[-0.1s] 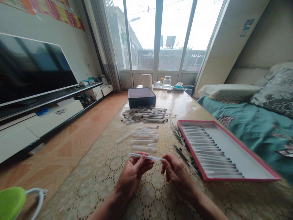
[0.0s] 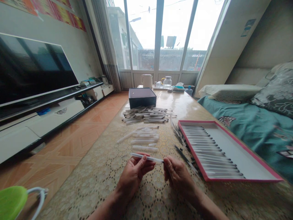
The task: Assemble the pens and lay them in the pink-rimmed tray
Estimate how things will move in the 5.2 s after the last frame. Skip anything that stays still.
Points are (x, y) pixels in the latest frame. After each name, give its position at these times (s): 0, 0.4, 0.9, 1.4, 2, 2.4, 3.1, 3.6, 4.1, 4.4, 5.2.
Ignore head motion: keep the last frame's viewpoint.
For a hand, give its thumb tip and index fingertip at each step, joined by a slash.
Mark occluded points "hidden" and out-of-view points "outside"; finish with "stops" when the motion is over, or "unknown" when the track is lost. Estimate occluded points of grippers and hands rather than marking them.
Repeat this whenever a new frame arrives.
translucent white pen: (147, 158) (147, 158) (147, 157) (147, 158) (149, 159) (148, 160) (172, 146) (167, 152) (160, 163) (156, 163) (156, 165)
clear pen cap: hidden hidden hidden hidden hidden hidden hidden (147, 148) (144, 158) (145, 160) (148, 161)
left hand: (148, 157)/(148, 156) (148, 157)/(147, 156) (148, 156)/(147, 156) (149, 157)/(149, 156) (150, 159)/(150, 157) (153, 161)/(154, 160) (153, 148)/(155, 148) (149, 148)/(150, 150) (145, 155)/(144, 161) (149, 157)/(147, 162) (150, 160)/(150, 160)
right hand: (164, 159)/(164, 173) (163, 160)/(163, 173) (163, 161)/(162, 167) (164, 160)/(165, 173) (167, 157)/(165, 169) (163, 163)/(162, 169) (175, 153)/(172, 154) (174, 160)/(170, 160) (167, 168)/(165, 169) (164, 169)/(164, 173) (162, 169)/(162, 182)

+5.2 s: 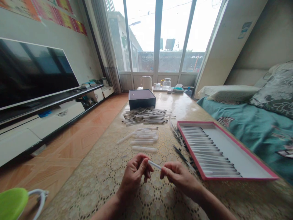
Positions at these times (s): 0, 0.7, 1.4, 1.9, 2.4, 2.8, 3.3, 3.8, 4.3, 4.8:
translucent white pen: (155, 165) (190, 123) hidden hidden hidden hidden hidden hidden hidden hidden
translucent white pen barrel: (145, 149) (145, 149) (145, 149) (145, 149) (146, 150) (147, 148) (141, 153) (139, 151) (154, 160) (147, 154)
thin black ink refill: hidden hidden hidden hidden (171, 137) (168, 151) (163, 153) (156, 161) hidden hidden
left hand: (149, 160)/(150, 160) (146, 155)/(147, 154) (148, 156)/(148, 156) (155, 171)/(157, 171) (141, 151)/(145, 153) (145, 152)/(146, 152) (145, 148)/(135, 141) (138, 147)/(138, 147) (153, 157)/(155, 157) (145, 154)/(145, 154)
right hand: (160, 168)/(161, 181) (197, 124)/(196, 125) (181, 131)/(181, 133) (173, 137)/(175, 134) (173, 142)/(171, 141) (171, 155)/(167, 155) (167, 160)/(162, 160) (161, 168)/(158, 169) (171, 156)/(165, 158) (181, 150)/(178, 152)

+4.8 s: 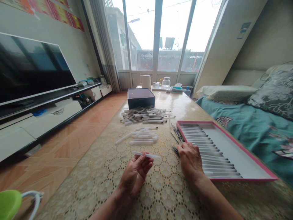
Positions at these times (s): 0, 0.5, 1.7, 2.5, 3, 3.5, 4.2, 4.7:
translucent white pen barrel: (146, 155) (147, 155) (149, 156) (149, 156) (149, 156) (151, 158) (164, 150) (164, 151)
left hand: (145, 155)/(145, 155) (147, 155)/(146, 153) (150, 156)/(149, 154) (151, 156)/(150, 155) (150, 155)/(149, 154) (153, 158)/(153, 157) (143, 142)/(145, 140) (140, 137)/(140, 137)
right hand: (181, 150)/(178, 152) (166, 158)/(166, 159) (165, 158)/(166, 170) (165, 158)/(166, 169) (164, 159)/(164, 166) (166, 156)/(165, 171) (167, 158)/(165, 162) (170, 159)/(167, 162)

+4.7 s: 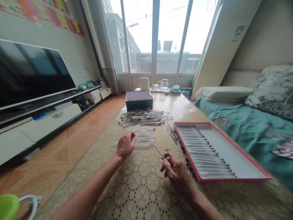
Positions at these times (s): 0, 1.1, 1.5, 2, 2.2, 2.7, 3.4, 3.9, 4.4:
translucent white pen barrel: (159, 152) (155, 162) (155, 163) (150, 164) (150, 164) (150, 168) (224, 161) (226, 170) hidden
clear pen cap: (136, 137) (138, 161) (138, 158) (141, 161) (141, 161) (143, 164) hidden hidden hidden
left hand: (137, 139)/(137, 139) (143, 160)/(141, 159) (140, 158)/(140, 158) (142, 158)/(143, 160) (142, 159)/(143, 160) (144, 162)/(145, 163) (140, 155)/(141, 152) (140, 155)/(141, 153) (155, 186)/(156, 183)
right hand: (165, 160)/(163, 163) (160, 166)/(162, 172) (160, 169)/(161, 172) (157, 169)/(159, 173) (157, 169)/(159, 175) (154, 170)/(156, 185) (221, 163)/(216, 161) (219, 171)/(215, 169) (180, 148)/(177, 150)

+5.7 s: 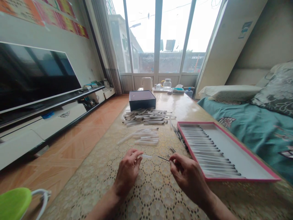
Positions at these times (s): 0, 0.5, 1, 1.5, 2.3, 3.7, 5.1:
translucent white pen barrel: (143, 156) (144, 156) (153, 154) (141, 157) (138, 156) (138, 155) (142, 155)
small black pen end plug: hidden hidden hidden hidden hidden (164, 150) (158, 158)
left hand: (142, 157)/(146, 154) (142, 158)/(147, 153) (155, 162)/(153, 160) (140, 155)/(140, 156) (140, 155)/(140, 156) (141, 155)/(141, 155) (147, 156)/(146, 155)
right hand: (172, 163)/(171, 166) (168, 166)/(168, 169) (163, 165)/(164, 171) (167, 154)/(167, 161) (174, 142)/(172, 143) (162, 150)/(165, 153) (158, 160)/(158, 164)

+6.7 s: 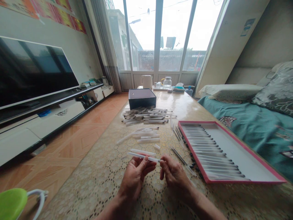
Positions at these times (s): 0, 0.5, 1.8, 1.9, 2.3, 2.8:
translucent white pen barrel: (144, 157) (145, 158) (171, 143) (171, 143) (169, 146) (154, 164)
clear pen cap: (157, 147) (157, 147) hidden hidden (153, 146) (141, 159)
left hand: (149, 158)/(148, 157) (150, 158)/(148, 157) (161, 150)/(165, 155) (161, 148)/(163, 153) (156, 145)/(156, 144) (142, 156)/(141, 157)
right hand: (161, 161)/(161, 170) (160, 162)/(162, 172) (174, 151)/(172, 150) (174, 151)/(172, 150) (174, 154)/(170, 155) (161, 170)/(164, 175)

